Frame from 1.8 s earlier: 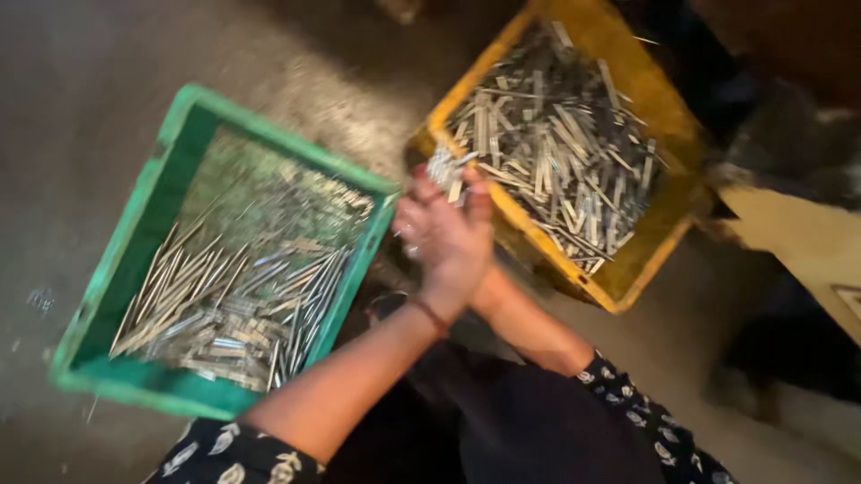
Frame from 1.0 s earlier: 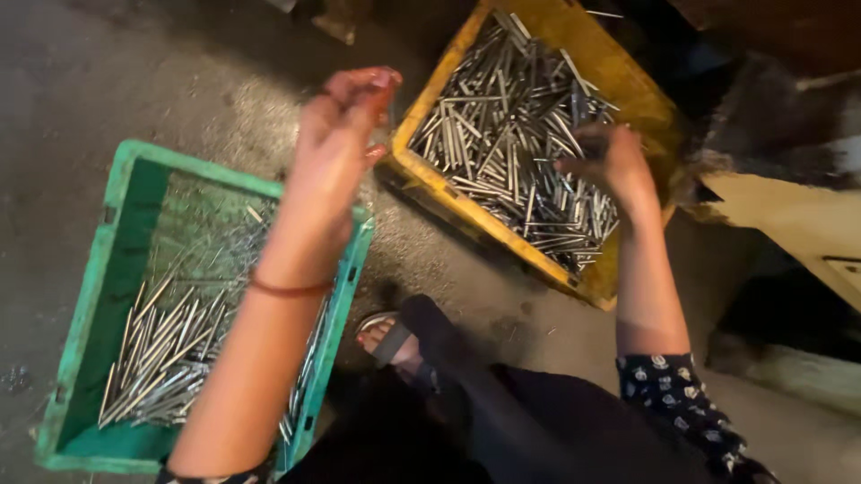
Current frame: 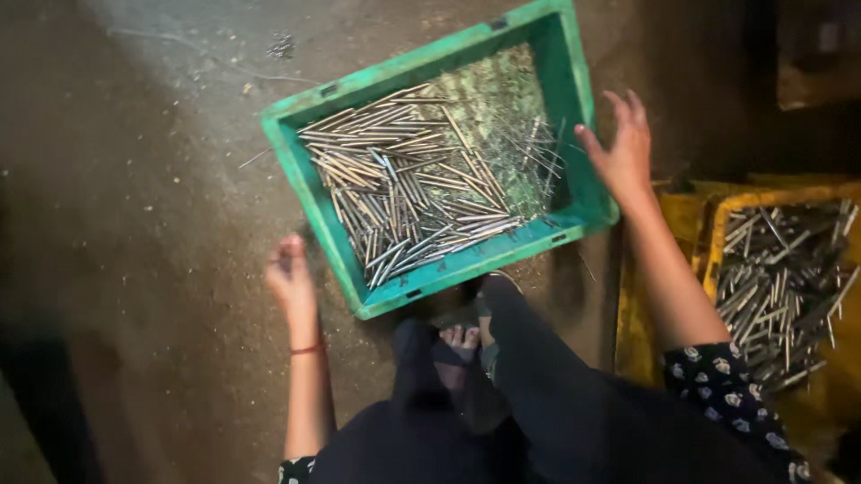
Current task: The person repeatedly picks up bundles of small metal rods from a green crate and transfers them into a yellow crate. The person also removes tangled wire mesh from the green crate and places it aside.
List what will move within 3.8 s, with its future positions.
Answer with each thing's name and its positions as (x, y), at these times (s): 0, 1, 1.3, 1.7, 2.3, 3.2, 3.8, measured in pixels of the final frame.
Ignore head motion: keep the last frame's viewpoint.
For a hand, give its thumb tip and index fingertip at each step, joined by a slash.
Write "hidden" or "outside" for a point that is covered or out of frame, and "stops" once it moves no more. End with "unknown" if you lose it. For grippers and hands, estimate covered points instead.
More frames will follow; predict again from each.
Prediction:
green plastic crate: (437, 161) (475, 167) (494, 185) (503, 176) (513, 167) stops
left hand: (295, 233)/(293, 231) (334, 181)/(347, 222) (340, 213)/(356, 243) (359, 195)/(368, 239) (364, 193)/(340, 192) (359, 262)/(348, 253) (439, 228)/(423, 221)
right hand: (574, 122)/(608, 84) (599, 77)/(602, 101) (647, 112)/(634, 121) (644, 97)/(631, 106) (599, 112)/(605, 64) (419, 192)/(439, 175) (424, 214)/(433, 190)

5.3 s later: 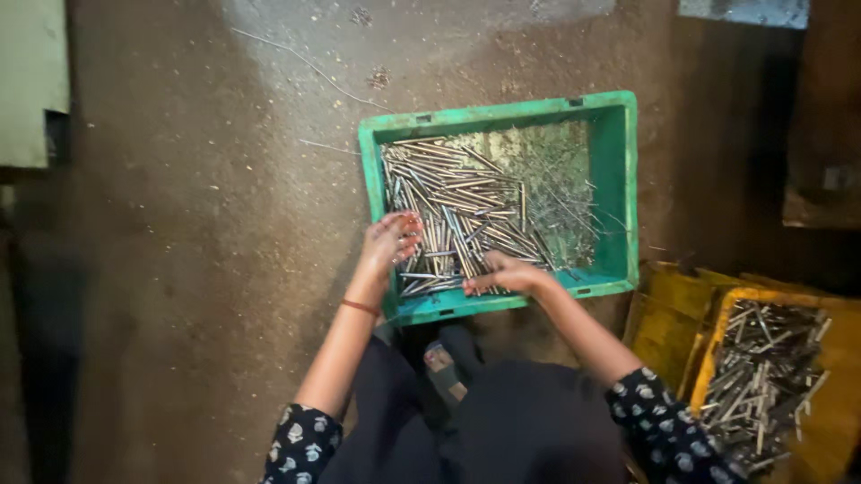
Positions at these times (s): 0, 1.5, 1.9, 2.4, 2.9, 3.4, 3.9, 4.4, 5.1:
bundle of metal rods: (467, 255) (403, 250) (382, 250) (392, 252) (386, 255) (398, 257) (397, 261) (394, 266) (411, 266)
left hand: (406, 213)/(416, 211) (405, 218)/(408, 228) (372, 217)/(383, 234) (392, 218)/(398, 231) (384, 219)/(390, 237) (399, 229)/(403, 237) (395, 233)/(399, 244) (395, 242)/(401, 242) (413, 241)/(420, 241)
right hand: (456, 281)/(454, 271) (487, 197)/(482, 189) (458, 210)/(468, 177) (457, 197)/(458, 188) (501, 150)/(495, 161) (470, 235)/(462, 230) (477, 265)/(469, 256) (479, 264)/(482, 248) (478, 256)/(495, 239)

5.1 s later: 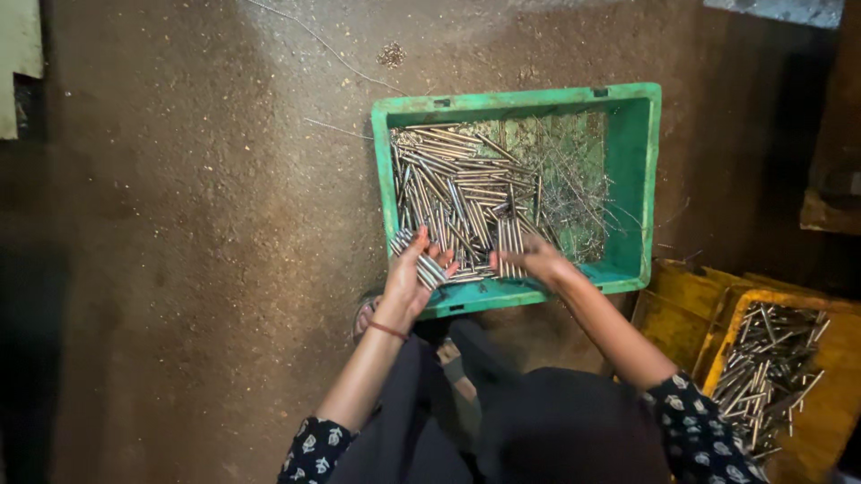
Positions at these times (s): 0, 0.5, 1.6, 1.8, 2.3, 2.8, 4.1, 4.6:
bundle of metal rods: (420, 259) (410, 236) (404, 258) (405, 263) (410, 262) stops
left hand: (422, 233)/(429, 234) (420, 230)/(429, 216) (409, 243)/(407, 229) (410, 247)/(409, 235) (418, 246)/(416, 237) (416, 244)/(415, 235) (425, 249)/(423, 237) (424, 250)/(420, 238)
right hand: (489, 251)/(504, 234) (431, 258)/(430, 227) (451, 216)/(485, 227) (453, 216)/(482, 217) (457, 216)/(483, 216) (487, 225)/(480, 228) (430, 184)/(447, 143) (444, 174)/(460, 163)

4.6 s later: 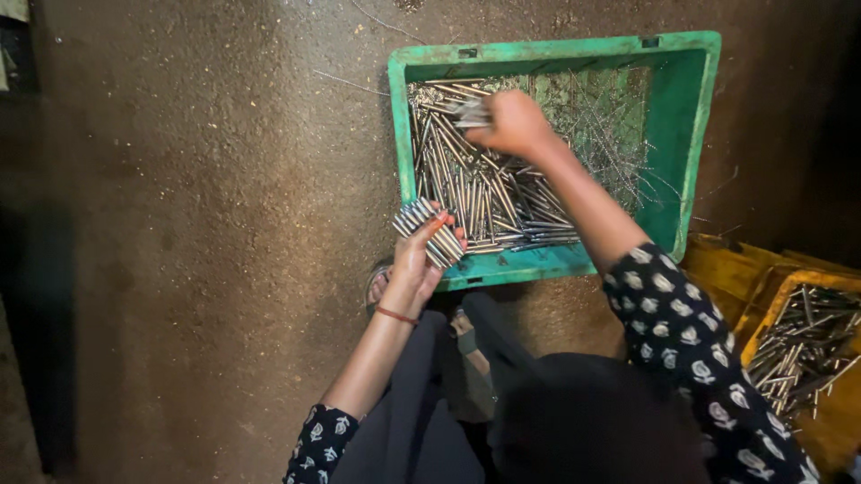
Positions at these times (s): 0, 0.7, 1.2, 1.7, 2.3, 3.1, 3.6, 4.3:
bundle of metal rods: (429, 233) (433, 233) (433, 237) (441, 238) (451, 227) (429, 233) (407, 228) (416, 232)
left hand: (440, 218)/(437, 206) (445, 217)/(443, 206) (444, 223)/(442, 211) (455, 227)/(452, 215) (440, 208)/(460, 197) (429, 223)/(427, 200) (402, 219)/(400, 196) (412, 220)/(410, 201)
right hand: (464, 137)/(481, 125) (502, 142)/(506, 153) (505, 214)/(515, 222) (488, 82)/(502, 84) (474, 225)/(478, 200) (553, 239)/(551, 220) (545, 230)/(555, 223) (483, 215)/(521, 211)

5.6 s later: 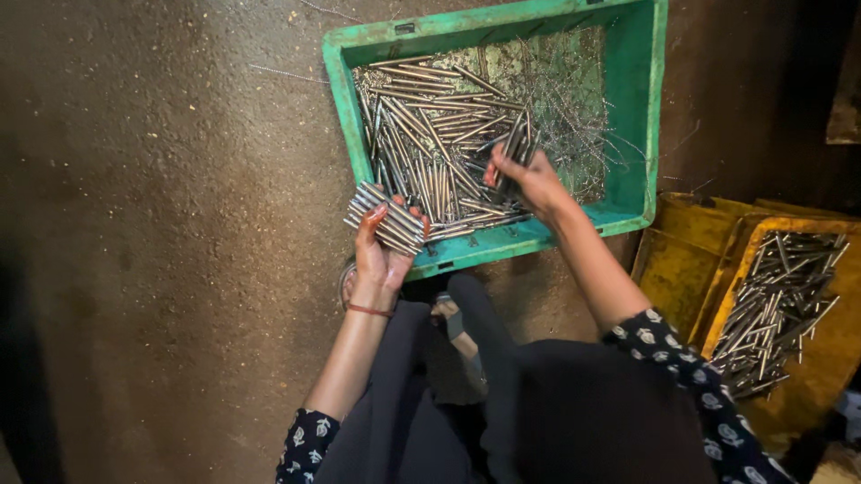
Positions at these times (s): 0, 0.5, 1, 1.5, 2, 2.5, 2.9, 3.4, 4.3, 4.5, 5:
bundle of metal rods: (387, 221) (390, 220) (397, 222) (405, 222) (408, 214) (379, 200) (389, 214) (389, 214) (386, 219) (386, 220) (358, 219)
thin metal wire: hidden hidden hidden hidden hidden hidden hidden hidden (614, 132) (673, 151) (673, 151)
left hand: (381, 208)/(380, 191) (385, 208)/(391, 193) (395, 213)/(394, 192) (404, 213)/(404, 191) (384, 205)/(413, 190) (377, 207)/(396, 197) (376, 208)/(384, 180) (376, 208)/(385, 179) (370, 212)/(378, 185) (371, 211)/(378, 185) (341, 211)/(352, 184)
right hand: (490, 156)/(489, 161) (493, 209)/(493, 207) (454, 71)/(480, 63) (469, 185)/(474, 184) (440, 207)/(435, 180) (412, 241)/(397, 199) (500, 171)/(491, 154) (515, 170)/(520, 166) (612, 111)/(600, 115) (483, 167)/(492, 145) (486, 160)/(473, 134)

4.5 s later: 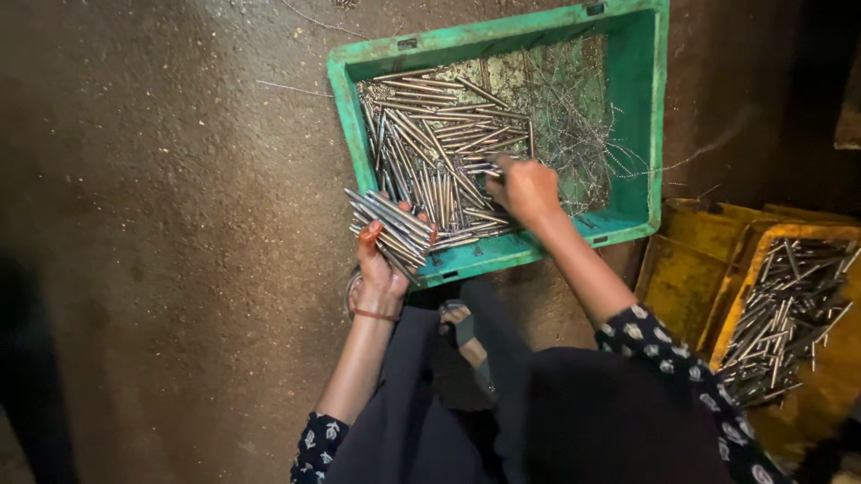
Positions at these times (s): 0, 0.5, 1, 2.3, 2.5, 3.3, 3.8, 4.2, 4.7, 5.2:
bundle of metal rods: (391, 231) (364, 231) (371, 233) (416, 182) (553, 104) hidden hidden hidden hidden hidden
left hand: (377, 223)/(383, 196) (347, 223)/(357, 196) (355, 227)/(364, 198) (408, 170)/(428, 147) (574, 89)/(582, 60) (786, 257)/(777, 233) (442, 126)/(448, 121) (399, 207)/(402, 196) (394, 167)/(403, 161) (416, 156)/(429, 153)
right hand: (488, 177)/(496, 155) (491, 169)/(477, 144) (490, 153)/(497, 151) (520, 185)/(464, 202) (636, 165)/(572, 140) (793, 380)/(793, 356) (549, 231)/(566, 177) (483, 115)/(471, 106) (461, 112)/(469, 107) (477, 163)/(492, 171)

